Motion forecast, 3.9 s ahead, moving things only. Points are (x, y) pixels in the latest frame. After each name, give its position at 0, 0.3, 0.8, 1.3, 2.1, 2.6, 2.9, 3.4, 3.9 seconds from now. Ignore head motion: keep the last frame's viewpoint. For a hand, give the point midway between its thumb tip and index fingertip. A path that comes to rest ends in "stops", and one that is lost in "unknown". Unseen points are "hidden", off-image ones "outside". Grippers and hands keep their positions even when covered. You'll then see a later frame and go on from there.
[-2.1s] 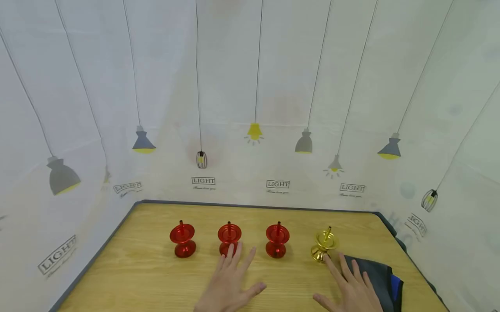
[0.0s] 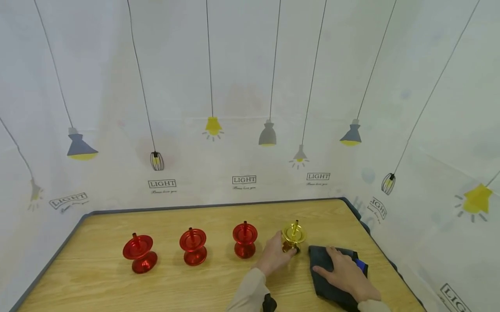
gold candlestick holder: (291, 239) (292, 239) (293, 239) (293, 239) (291, 239) (286, 246) (283, 249) (284, 252) (284, 257)
dark gray and blue cloth: (334, 273) (334, 272) (335, 272) (335, 272) (325, 277) (318, 280) (315, 278) (316, 276) (318, 271)
left hand: (291, 237) (293, 238) (293, 238) (295, 233) (294, 234) (289, 239) (286, 241) (286, 245) (289, 254)
right hand: (316, 252) (313, 251) (312, 252) (312, 254) (315, 241) (312, 238) (312, 235) (315, 234) (318, 227)

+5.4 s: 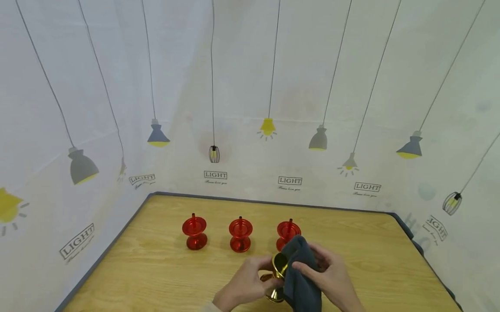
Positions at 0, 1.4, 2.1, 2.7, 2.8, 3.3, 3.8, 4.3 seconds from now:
gold candlestick holder: (279, 276) (278, 284) (283, 279) (288, 272) (289, 272) (293, 278) (295, 283) (296, 282)
dark gray and blue cloth: (302, 276) (303, 274) (309, 274) (315, 274) (315, 274) (320, 277) stops
left hand: (285, 270) (277, 272) (289, 266) (294, 265) (295, 266) (300, 268) (300, 270) (299, 266)
right hand: (294, 245) (293, 246) (301, 243) (309, 241) (310, 242) (312, 246) (313, 247) (316, 244)

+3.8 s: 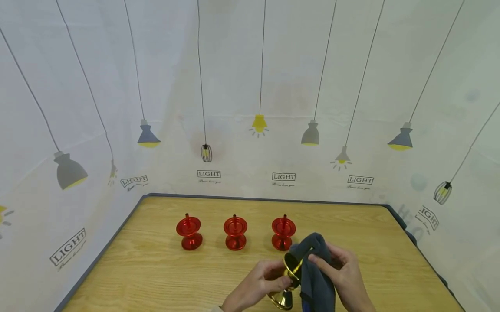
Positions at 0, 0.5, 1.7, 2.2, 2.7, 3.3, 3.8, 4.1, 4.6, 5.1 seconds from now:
gold candlestick holder: (289, 279) (291, 278) (288, 270) (291, 278) (290, 280) (285, 268) stops
dark gray and blue cloth: (316, 273) (317, 273) (316, 271) (319, 272) (321, 273) (326, 273) (320, 274) (319, 276) (315, 279) (313, 279)
left hand: (294, 266) (293, 262) (296, 265) (296, 266) (292, 267) (285, 257) stops
right hand: (307, 242) (310, 239) (311, 236) (311, 239) (314, 238) (319, 239) (311, 244) (307, 249) (300, 255) (298, 255)

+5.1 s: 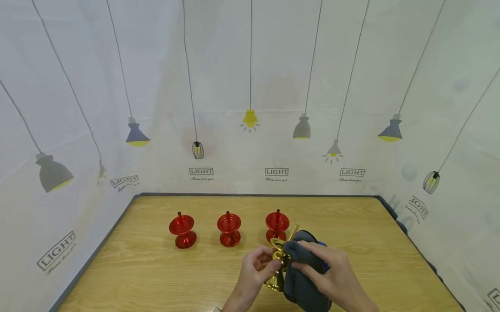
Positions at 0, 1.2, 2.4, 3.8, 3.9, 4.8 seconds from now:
dark gray and blue cloth: (305, 272) (306, 274) (307, 273) (298, 272) stops

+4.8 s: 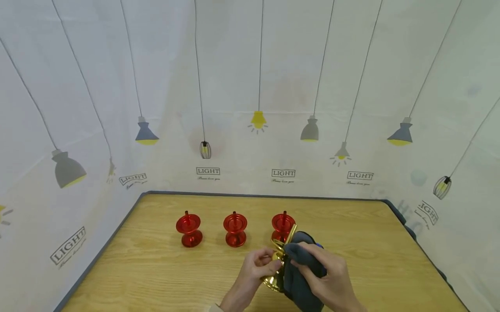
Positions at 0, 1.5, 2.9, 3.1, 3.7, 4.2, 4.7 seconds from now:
gold candlestick holder: (280, 261) (288, 262) (282, 271) (280, 268) (279, 253) (283, 247) (284, 250)
dark gray and blue cloth: (302, 272) (312, 274) (309, 279) (312, 279) (316, 274) (308, 277) (308, 280)
left hand: (282, 254) (293, 252) (285, 256) (284, 255) (279, 239) (285, 239) (288, 243)
right hand: (293, 249) (302, 249) (299, 256) (304, 251) (315, 241) (300, 242) (301, 244)

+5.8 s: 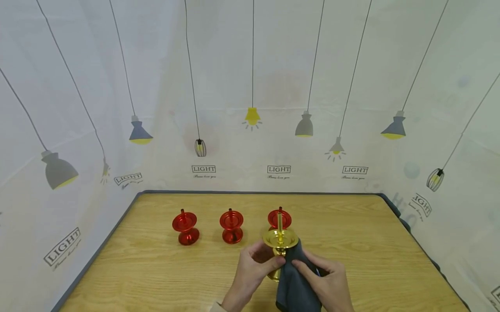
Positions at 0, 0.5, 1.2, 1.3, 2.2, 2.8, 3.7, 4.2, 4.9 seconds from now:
gold candlestick holder: (280, 249) (281, 247) (277, 245) (276, 245) (272, 242) stops
dark gray and blue cloth: (298, 279) (298, 278) (295, 274) (294, 274) (288, 274) (286, 273) (283, 276) stops
left hand: (282, 243) (281, 240) (276, 239) (275, 238) (274, 241) (270, 237) stops
right hand: (293, 247) (294, 245) (291, 244) (290, 243) (286, 241) (283, 238) (285, 241) (281, 243) (281, 243)

